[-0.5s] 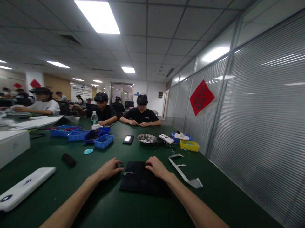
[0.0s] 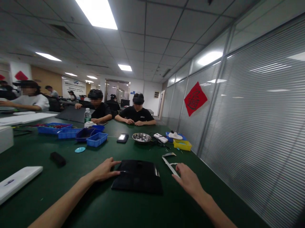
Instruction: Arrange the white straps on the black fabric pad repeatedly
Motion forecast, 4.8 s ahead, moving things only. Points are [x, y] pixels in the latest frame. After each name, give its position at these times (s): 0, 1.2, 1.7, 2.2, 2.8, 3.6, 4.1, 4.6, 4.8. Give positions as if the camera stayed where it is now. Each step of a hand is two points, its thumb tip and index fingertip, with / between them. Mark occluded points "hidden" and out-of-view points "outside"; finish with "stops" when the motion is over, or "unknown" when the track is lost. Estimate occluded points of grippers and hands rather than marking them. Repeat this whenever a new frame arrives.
white branched flat strap: [172, 168] [137, 163] [137, 175] [136, 178] stops
left hand: [120, 172]/[122, 161] [119, 151]/[123, 159] [128, 171]/[125, 173] [127, 175]/[121, 178] [125, 176]/[121, 177] [126, 177]/[129, 176] [126, 177]/[134, 180] stops
right hand: [173, 174]/[175, 172] [160, 164]/[158, 167] [160, 176]/[158, 177] [159, 180]/[157, 179] [158, 179]/[157, 178] [158, 180]/[157, 178] [146, 178]/[140, 179] [139, 187]/[132, 186] [139, 191]/[131, 187]

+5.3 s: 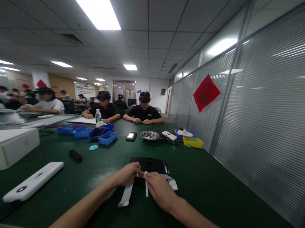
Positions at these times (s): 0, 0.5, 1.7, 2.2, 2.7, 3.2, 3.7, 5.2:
black rectangular pad: [150, 171] [150, 171] [150, 171] [148, 172] [151, 173] [203, 168] [213, 175] [208, 165]
white branched flat strap: [146, 175] [146, 175] [146, 175] [146, 175] [148, 175] [194, 161] [207, 170] [199, 168]
left hand: [138, 174]/[145, 177] [138, 174]/[145, 177] [133, 174]/[135, 176] [110, 158]/[109, 159] stops
right hand: [150, 185]/[143, 181] [151, 183]/[148, 184] [166, 177]/[164, 178] [153, 164]/[150, 159] [152, 162]/[151, 160] [204, 158]/[204, 160] [218, 166]/[219, 169] [206, 173]/[205, 174]

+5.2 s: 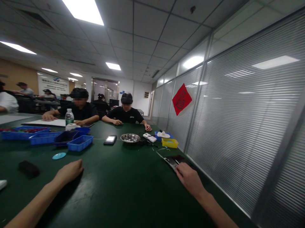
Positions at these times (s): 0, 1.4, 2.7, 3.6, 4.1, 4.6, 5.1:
black rectangular pad: [179, 163] [179, 157] [125, 174] stops
white branched flat strap: [172, 166] [161, 169] [161, 169] [161, 149] [123, 162] [122, 173] [121, 177]
left hand: [82, 167]/[80, 169] [83, 167]/[81, 167] [83, 167]/[81, 168] [85, 163]/[84, 165] [104, 156]/[108, 162] [112, 170]/[111, 173] [111, 175]/[106, 179]
right hand: [177, 170]/[176, 171] [185, 149]/[186, 149] [140, 166]/[140, 163] [175, 164]/[174, 162] [144, 167]/[144, 168] [143, 175]/[143, 176] [144, 175]/[143, 175]

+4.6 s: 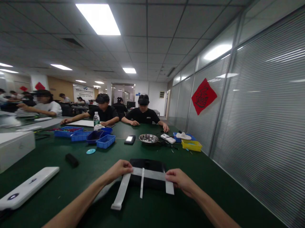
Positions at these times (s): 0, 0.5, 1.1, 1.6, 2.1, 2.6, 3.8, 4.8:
left hand: [134, 169]/[133, 171] [134, 173]/[128, 177] [134, 173]/[129, 177] [134, 173]/[130, 176] [134, 175]/[136, 174] [134, 174]/[140, 179] stops
right hand: [165, 177]/[164, 179] [165, 178]/[164, 178] [164, 177]/[164, 177] [164, 178]/[163, 177] [163, 178]/[163, 178] [160, 176]/[155, 176] [149, 193]/[140, 184] [142, 186]/[140, 177]

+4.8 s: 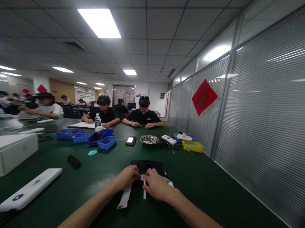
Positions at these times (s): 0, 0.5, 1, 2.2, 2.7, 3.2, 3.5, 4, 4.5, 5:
black rectangular pad: [148, 172] [148, 172] [148, 172] [148, 176] [147, 175] [147, 175] [165, 168] [217, 174] [221, 177] [227, 182]
white branched flat strap: [144, 178] [144, 178] [145, 178] [145, 178] [144, 177] [145, 177] [160, 164] [208, 169] [210, 171] [211, 173]
left hand: [136, 177]/[142, 180] [137, 177]/[142, 180] [137, 177]/[142, 180] [107, 161]/[106, 162] [108, 163]/[107, 164] [112, 164]/[111, 163] stops
right hand: [143, 187]/[142, 179] [144, 189]/[142, 180] [150, 184]/[149, 187] [164, 171]/[160, 166] [150, 166]/[149, 162] [151, 163]/[150, 162] [169, 158]/[168, 157] [226, 170]/[227, 175] unknown

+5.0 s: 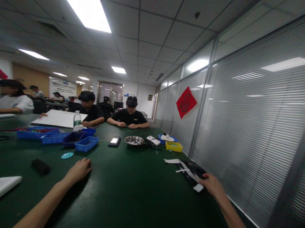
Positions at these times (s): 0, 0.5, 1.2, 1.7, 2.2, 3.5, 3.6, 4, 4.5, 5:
black rectangular pad: [197, 176] [197, 176] [197, 176] [197, 176] [197, 176] [178, 164] [164, 169] [128, 190] [124, 192] [125, 192]
white branched flat strap: [187, 170] [178, 152] [168, 168] [168, 168] [172, 158] [163, 168] stops
left hand: [91, 168]/[90, 168] [91, 168]/[90, 167] [91, 168]/[90, 167] [91, 168]/[90, 167] [90, 168]/[90, 167] [91, 168]/[91, 167] [91, 168]/[91, 167] [103, 161]/[102, 163] [111, 185]/[115, 169] [113, 188]/[116, 171]
right hand: [198, 178]/[201, 176] [186, 162]/[185, 158] [175, 183]/[176, 182] [178, 180]/[177, 181] [185, 169]/[185, 170] [187, 156]/[187, 156] [173, 157]/[173, 156] [135, 173]/[134, 172] [127, 175]/[126, 174] [134, 173]/[132, 167]

